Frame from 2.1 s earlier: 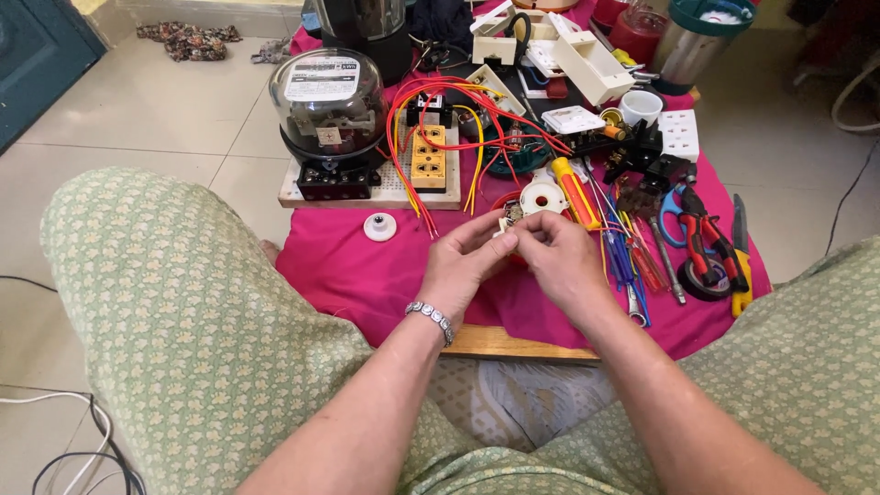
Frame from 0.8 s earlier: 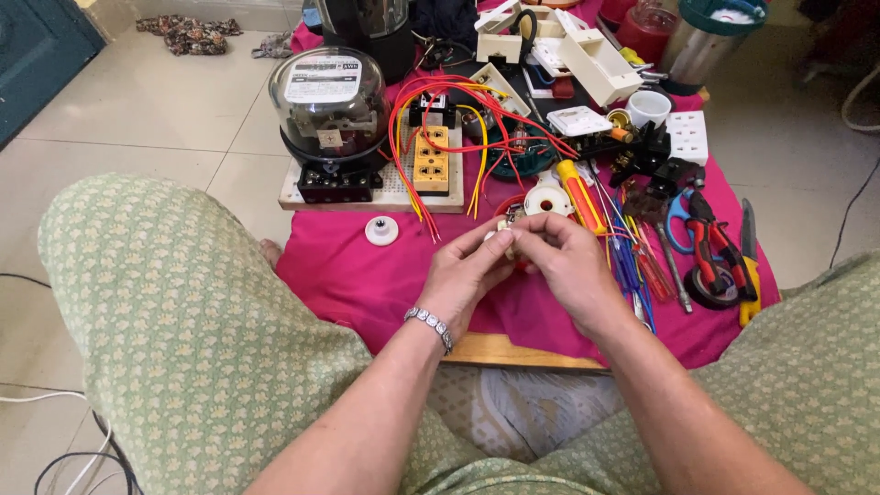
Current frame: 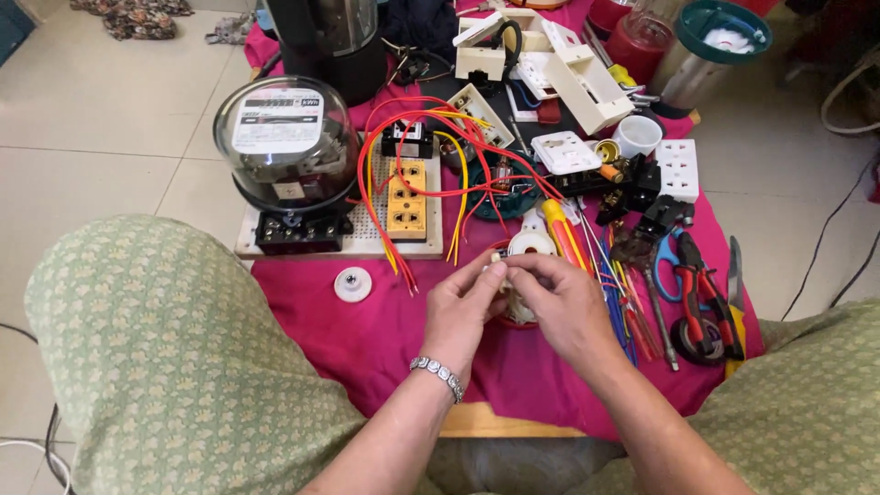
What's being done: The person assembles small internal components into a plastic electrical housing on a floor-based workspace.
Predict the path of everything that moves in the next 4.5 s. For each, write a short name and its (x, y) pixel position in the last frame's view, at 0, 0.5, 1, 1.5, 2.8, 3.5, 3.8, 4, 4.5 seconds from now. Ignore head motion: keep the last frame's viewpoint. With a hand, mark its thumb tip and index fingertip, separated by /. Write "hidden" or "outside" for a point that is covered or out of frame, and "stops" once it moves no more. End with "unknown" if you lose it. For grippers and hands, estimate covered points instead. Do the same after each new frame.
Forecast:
cream plastic gear disc: (498, 269) (504, 264) (506, 268) (506, 263) (505, 268) (517, 268) stops
small white cotton wad: hidden (508, 272) (515, 262) (512, 249) (520, 255) (534, 262) (523, 264) stops
left hand: (504, 269)/(493, 256) (494, 260)/(510, 261) (491, 258)/(504, 253) (500, 261)/(513, 254) (513, 285)/(512, 263) (514, 286)/(514, 265) (518, 281)/(516, 265) stops
right hand: (516, 279)/(506, 270) (508, 278)/(499, 267) (532, 266)/(523, 259) (517, 265)/(514, 254) (523, 267)/(520, 255) (530, 272)/(528, 250) (533, 272)/(529, 261) (532, 270)/(529, 259) (533, 271)/(519, 264)

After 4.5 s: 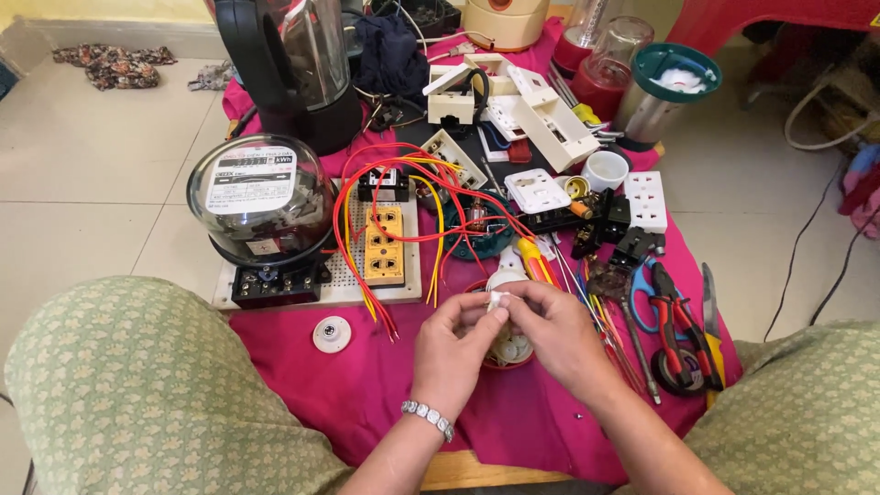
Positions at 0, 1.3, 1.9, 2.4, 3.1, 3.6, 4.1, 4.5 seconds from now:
left hand: (498, 318)/(494, 302) (479, 313)/(482, 298) (484, 311)/(488, 303) (486, 313)/(485, 289) (486, 320)/(491, 299) (484, 322)/(488, 306) (492, 312)/(490, 298) (478, 312)/(483, 295)
right hand: (508, 304)/(495, 298) (496, 317)/(493, 302) (507, 308)/(509, 289) (501, 313)/(496, 292) (506, 305)/(499, 290) (503, 310)/(497, 287) (507, 303)/(498, 297) (498, 314)/(495, 296)

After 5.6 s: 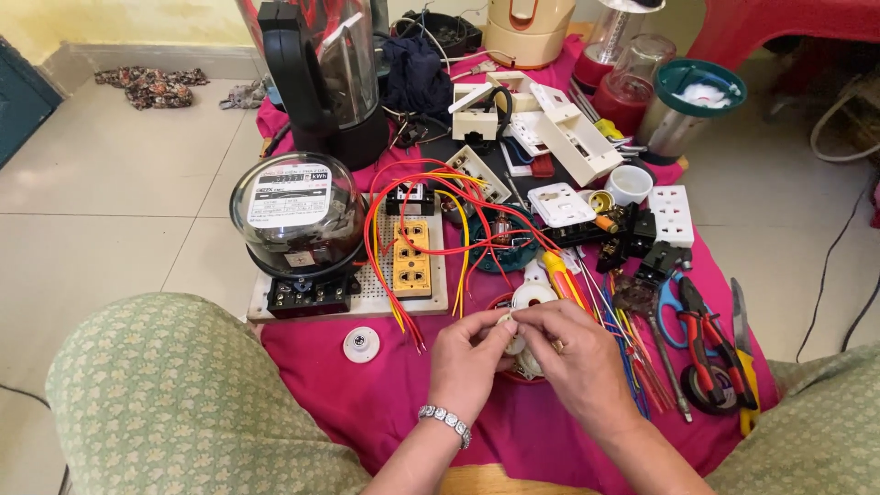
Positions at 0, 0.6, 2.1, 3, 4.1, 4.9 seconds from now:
right hand: (524, 336)/(516, 320) (534, 321)/(525, 314) stops

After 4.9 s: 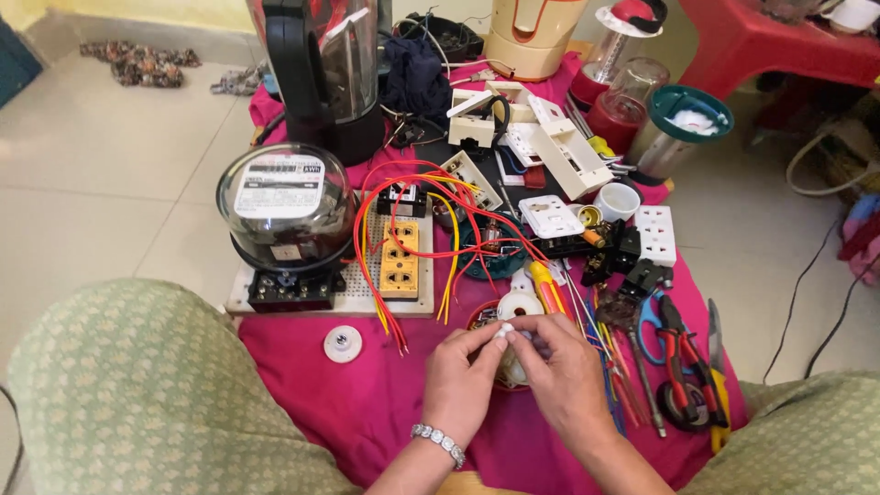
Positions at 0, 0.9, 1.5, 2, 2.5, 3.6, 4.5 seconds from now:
right hand: (514, 341)/(513, 329) (499, 360)/(492, 321) (503, 347)/(504, 339) (507, 339)/(502, 326) (507, 346)/(504, 331) (517, 329)/(506, 317) (502, 323)/(501, 317)

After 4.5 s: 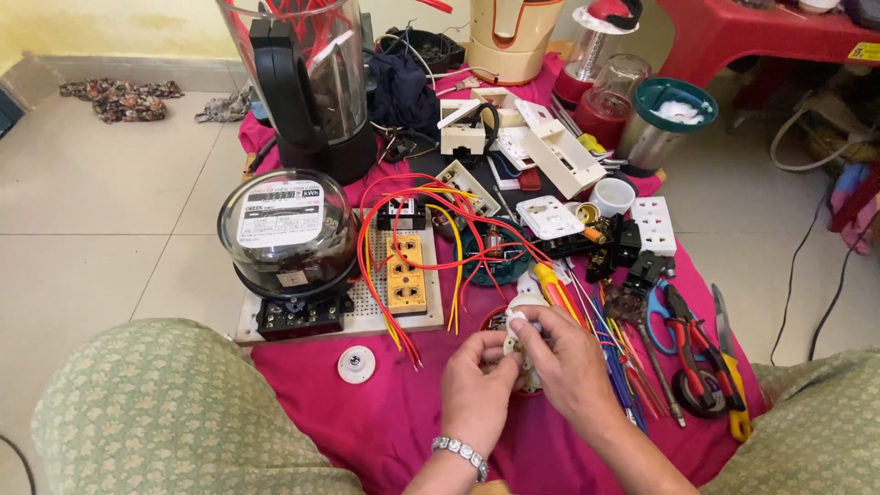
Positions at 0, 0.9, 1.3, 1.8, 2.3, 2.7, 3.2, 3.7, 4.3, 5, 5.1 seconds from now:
small white cotton wad: (516, 320) (498, 333) (503, 334) (517, 339) (537, 331) (526, 338) (523, 331) (519, 334) (521, 337) stops
right hand: (518, 327)/(516, 320) (508, 339)/(502, 333) (512, 340)/(504, 330) (522, 356)/(514, 335) (543, 342)/(541, 329) (530, 350)/(525, 335) (531, 341)/(525, 328) (524, 349)/(517, 337) (528, 348)/(519, 337) (528, 348)/(525, 330) (530, 351)/(527, 338)

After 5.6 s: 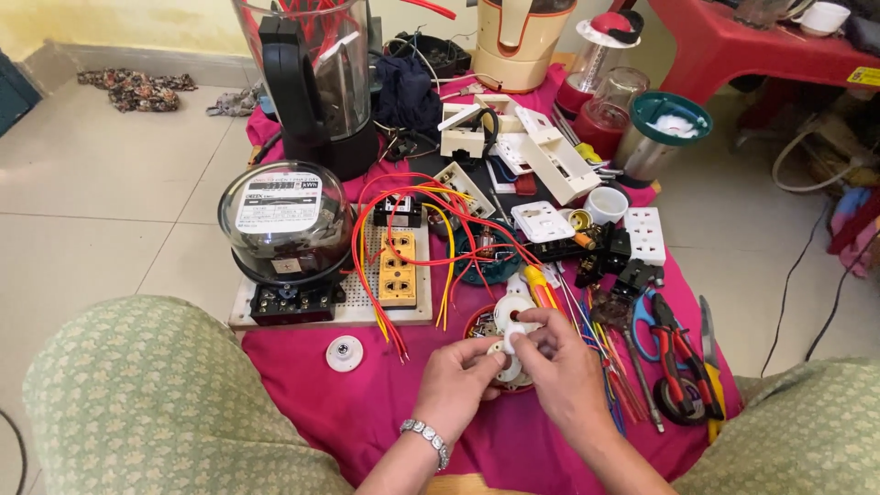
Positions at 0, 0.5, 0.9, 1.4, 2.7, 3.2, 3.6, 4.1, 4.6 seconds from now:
cream plastic gear disc: (499, 353) (495, 349) (484, 341) (488, 348) (489, 340) (491, 340) (491, 336) (494, 340) (488, 347)
small white cotton wad: (514, 334) (508, 336) (508, 330) (508, 343) (501, 341) (498, 346) (494, 347) (508, 336) (493, 340)
left hand: (498, 360)/(503, 343) (494, 358)/(498, 340) (483, 344)/(483, 329) (490, 348)/(487, 338) (479, 329)/(481, 317) (485, 338)/(495, 316) (479, 336)/(493, 317) (481, 338)/(496, 318) (477, 335)/(503, 329)
right hand: (518, 344)/(521, 323) (511, 345)/(507, 335) (516, 338)/(510, 333) (501, 352)/(498, 343) (507, 353)/(499, 332) (504, 352)/(500, 342) (498, 359)/(495, 351) (513, 347)/(516, 338) (493, 351)/(491, 339)

